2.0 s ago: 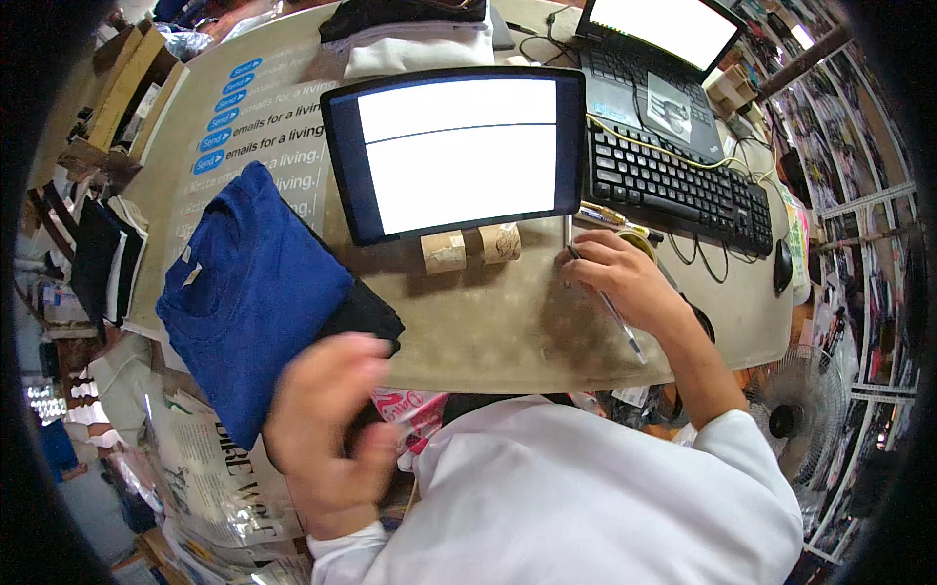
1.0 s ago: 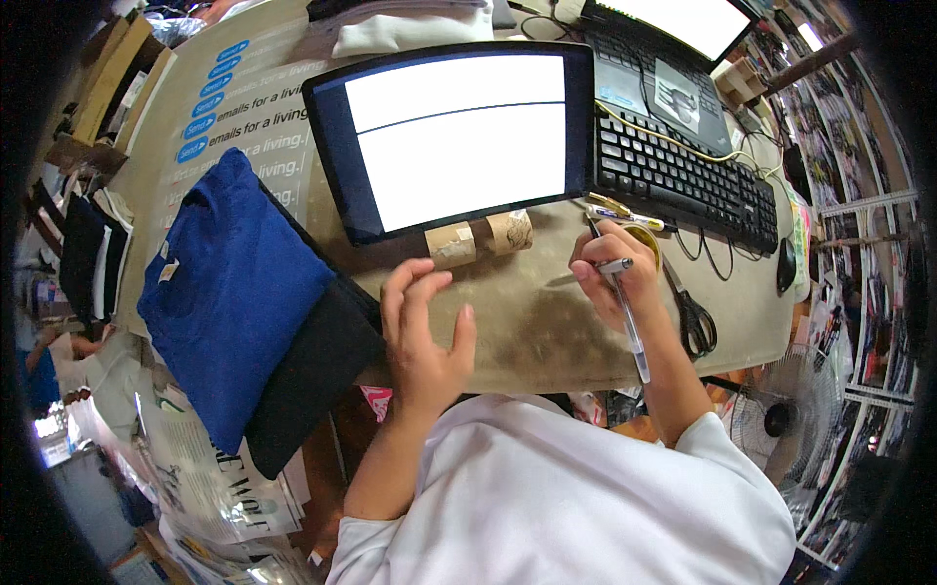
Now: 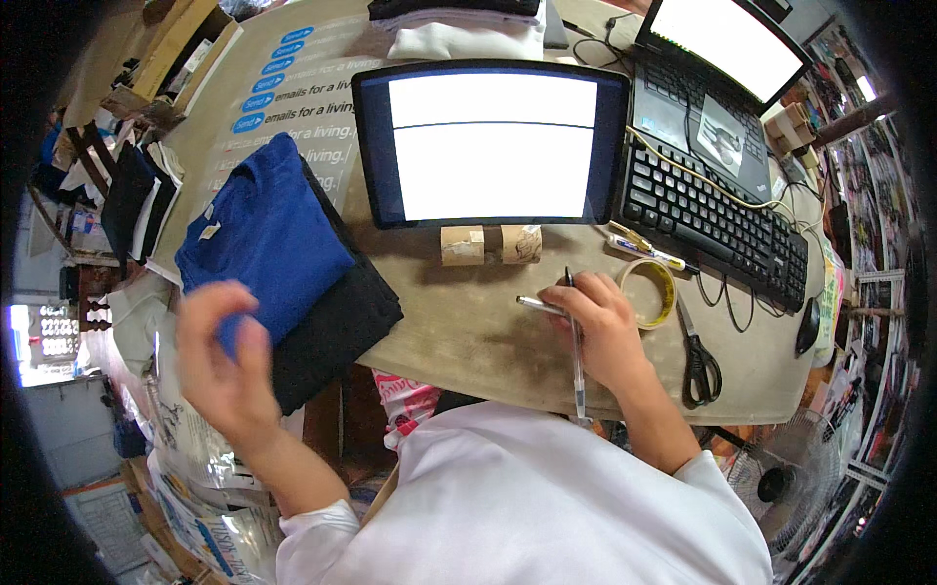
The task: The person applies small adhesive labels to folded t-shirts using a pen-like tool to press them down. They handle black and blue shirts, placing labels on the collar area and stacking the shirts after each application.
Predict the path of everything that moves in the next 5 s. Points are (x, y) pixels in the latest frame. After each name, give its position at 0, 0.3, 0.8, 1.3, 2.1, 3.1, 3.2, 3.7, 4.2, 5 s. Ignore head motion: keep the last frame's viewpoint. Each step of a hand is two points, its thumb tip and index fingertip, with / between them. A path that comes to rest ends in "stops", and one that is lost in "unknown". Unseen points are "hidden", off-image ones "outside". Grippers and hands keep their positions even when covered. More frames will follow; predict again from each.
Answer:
clear ballpoint pen: (577, 351) (622, 314) (636, 246) (655, 240) (619, 248) (652, 412) (644, 420) (652, 439) (703, 413) (618, 487)
silver stylus: (545, 307) (571, 289) stops
masking tape roll: (646, 292) (646, 292) (646, 292) (646, 292) (646, 292) (628, 317) (619, 326) (619, 360) (624, 368) (622, 297)
black-handled scissors: (695, 357) (695, 357) (695, 357) (695, 357) (695, 357) (695, 357) (695, 357) (695, 357) (696, 349) (582, 421)
folded black t-shirt: (129, 197) (129, 197) (129, 197) (129, 197) (112, 241) (492, 335) (456, 333) stops
left hand: (267, 318)/(246, 290) (235, 256)/(218, 228) (262, 285)/(243, 247) (164, 231)/(157, 207) (92, 291)/(83, 254) (535, 369)/(531, 329) (569, 356)/(559, 328) (589, 361)/(579, 351) (589, 385)/(580, 379) (564, 311)/(567, 312)
right hand: (560, 323)/(551, 294) (600, 266)/(606, 241) (629, 197)/(621, 174) (647, 212)/(632, 185) (620, 213)/(608, 183) (626, 357)/(632, 342) (613, 371)/(619, 354) (617, 399)/(625, 382) (696, 386)/(709, 370) (565, 487)/(596, 457)

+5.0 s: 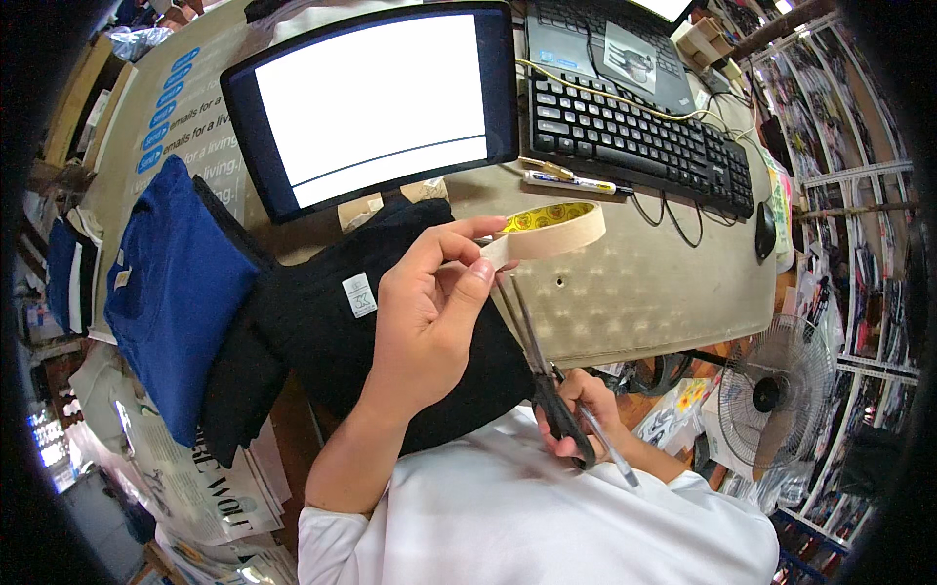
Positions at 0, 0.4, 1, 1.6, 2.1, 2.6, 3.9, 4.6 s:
clear ballpoint pen: (605, 442) (585, 434) (669, 365) (691, 336) (477, 334) (559, 316) (523, 281) (522, 298)
masking tape roll: (548, 231) (575, 244) (592, 263) stops
black-handled scissors: (542, 380) (544, 376) (648, 310) (659, 268) stops
folded black t-shirt: (366, 329) (366, 329) (366, 329) (410, 335) (407, 333) (459, 344) (433, 357) (430, 355)
left hand: (482, 262)/(487, 263) (511, 272)/(518, 276) (489, 283)/(487, 273) (338, 253)/(330, 254) (338, 264)/(322, 252) (417, 319)/(421, 299) (410, 310)/(387, 294) (408, 304)/(384, 287)
right hand: (545, 456)/(571, 414) (527, 434)/(564, 411) (636, 339)/(661, 343) (680, 293)/(697, 299) (455, 300)/(479, 291) (516, 260)/(543, 260) (445, 279)/(454, 278) (437, 272)/(461, 291)

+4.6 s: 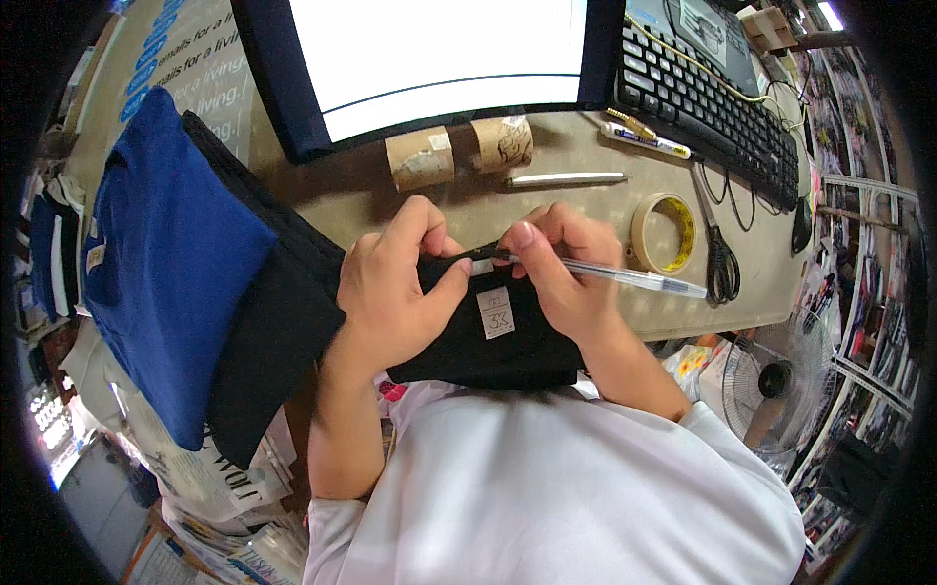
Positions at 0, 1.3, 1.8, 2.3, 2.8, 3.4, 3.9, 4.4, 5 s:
clear ballpoint pen: (603, 272) (593, 272) (596, 265) (598, 258) (601, 254) (600, 254) (603, 248) (642, 223) (674, 189)
folded black t-shirt: (486, 329) (483, 329) (483, 329) (483, 328) (482, 327) (486, 329) (481, 328) (511, 326) (121, 307)
left hand: (460, 265)/(433, 245) (450, 265)/(419, 255) (452, 266)/(417, 255) (451, 264)/(417, 256) (452, 264)/(416, 257) (452, 268)/(416, 257) (449, 266)/(414, 255) (460, 286)/(431, 284) unknown
right hand: (505, 231)/(528, 255) (490, 244)/(522, 265) (497, 235)/(527, 261) (498, 232)/(527, 259) (500, 229)/(531, 256) (505, 223)/(534, 254) (504, 222)/(532, 252) (629, 179)/(623, 202) (692, 153)/(664, 178)

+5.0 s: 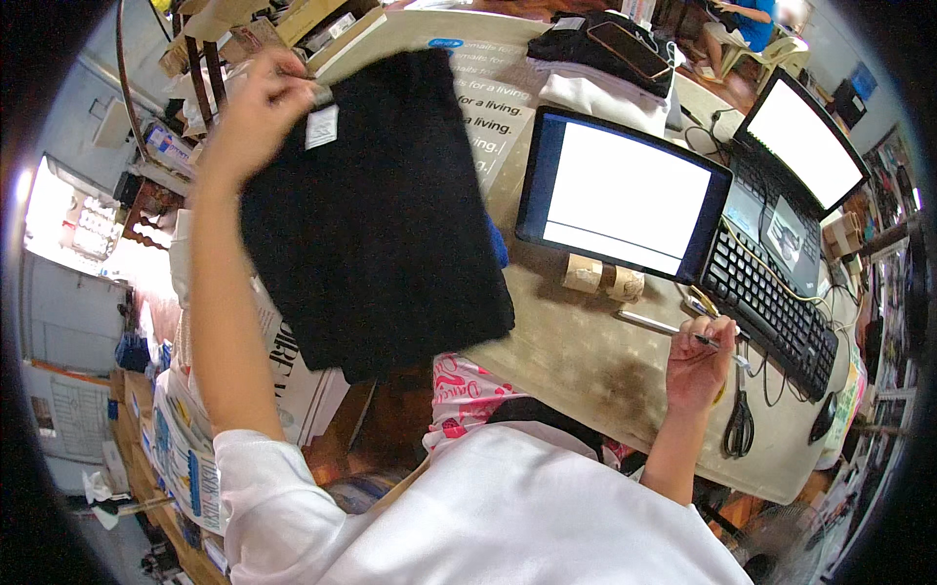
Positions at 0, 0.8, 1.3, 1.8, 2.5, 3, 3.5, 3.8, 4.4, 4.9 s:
clear ballpoint pen: (717, 347) (657, 401) (642, 399) (676, 436) (706, 455) (686, 450) (689, 467) (724, 476) (654, 523) (636, 513)
masking tape roll: (705, 385) (705, 385) (705, 385) (705, 385) (702, 386) (676, 386) (683, 393) (689, 386) (699, 350) (702, 367)
black-handled scissors: (739, 412) (739, 412) (739, 412) (739, 412) (739, 412) (739, 412) (739, 412) (735, 419) (640, 460) (634, 447)
folded black t-shirt: (378, 219) (406, 229) stops
folded blue t-shirt: (271, 120) (248, 114) (248, 119) (312, 162) (597, 366) (611, 361) (591, 350) stops
left hand: (312, 101)/(308, 76) (285, 134)/(285, 111) (230, 144)/(225, 130) unknown
right hand: (736, 326)/(713, 338) (640, 364)/(626, 356) (631, 351)/(609, 349) (688, 370)/(663, 353) (700, 420)/(703, 410) (669, 414)/(679, 397) (681, 423)/(693, 403) (732, 453)/(744, 450) (620, 501)/(637, 495) (605, 479)/(630, 485)

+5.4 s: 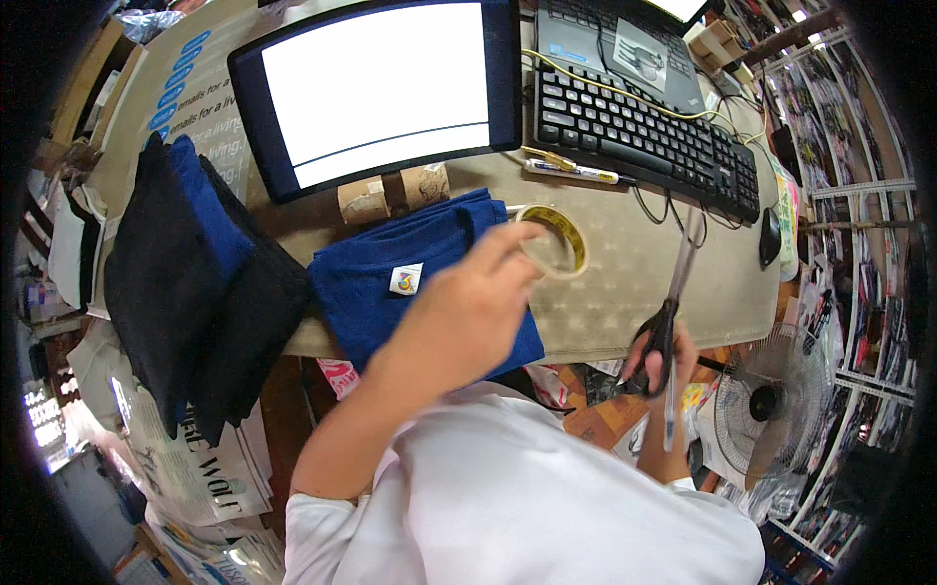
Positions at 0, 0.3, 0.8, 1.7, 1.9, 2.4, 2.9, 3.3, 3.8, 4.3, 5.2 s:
clear ballpoint pen: (671, 392) (683, 330) (582, 327) (559, 249) (513, 274) (552, 271) (533, 288) (533, 285) (536, 282) (536, 278) (542, 267)
masking tape roll: (549, 241) (613, 241) stops
black-handled scissors: (663, 319) (672, 280) (658, 281) stops
folded blue t-shirt: (417, 290) (442, 304) (444, 302) (458, 334) (452, 343) (447, 329) stops
left hand: (516, 288)/(509, 280) (402, 245)/(398, 242) (408, 249)/(386, 240) (430, 278)/(409, 270) (430, 279)/(410, 269) (414, 275)/(393, 266) (409, 276)/(386, 273) stops
right hand: (646, 356)/(645, 348) (677, 313)/(696, 304) (560, 303)/(577, 292) (513, 205)/(468, 216) (451, 237)/(440, 224) (451, 244)/(473, 272) (433, 258)/(458, 275) (436, 257)/(458, 275) (437, 254)/(464, 274) (441, 250)/(466, 272) (446, 241)/(473, 268)

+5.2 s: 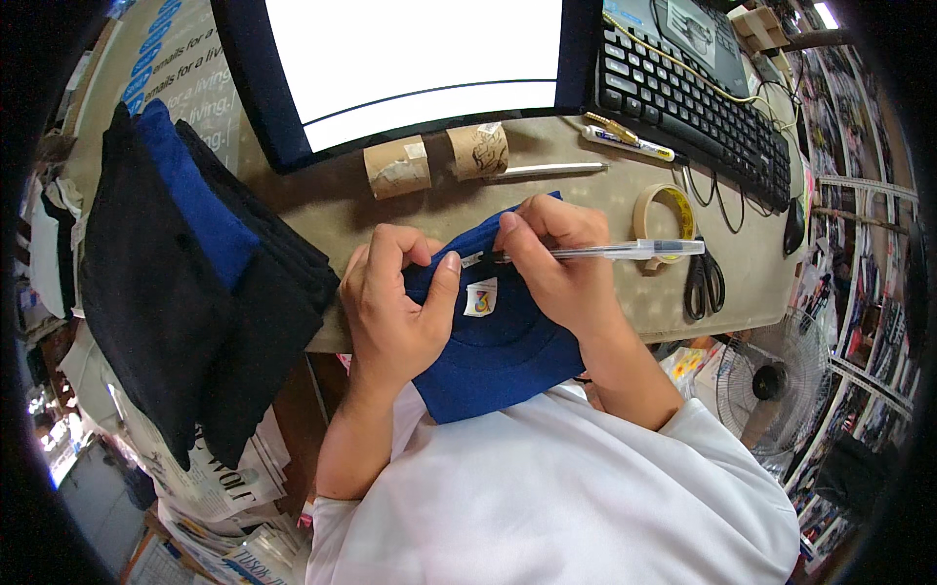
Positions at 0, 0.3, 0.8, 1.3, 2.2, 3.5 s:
clear ballpoint pen: (600, 252) (601, 249) (605, 246) (619, 215) (575, 275) (525, 287)
folded blue t-shirt: (490, 322) (492, 321) (492, 322) (505, 320) (138, 290) (131, 287)
small masking tape label: (470, 259) (471, 259) (472, 260) (479, 262) hidden (82, 262)
left hand: (442, 256)/(416, 258) (445, 257)/(421, 257) (440, 256)/(416, 257) (466, 299)/(443, 241) (114, 291)/(76, 234) (250, 344)/(137, 255)
right hand: (497, 219)/(526, 250) (499, 215)/(527, 246) (500, 214)/(532, 245) (568, 174)/(568, 215) (577, 240)/(584, 221) outside

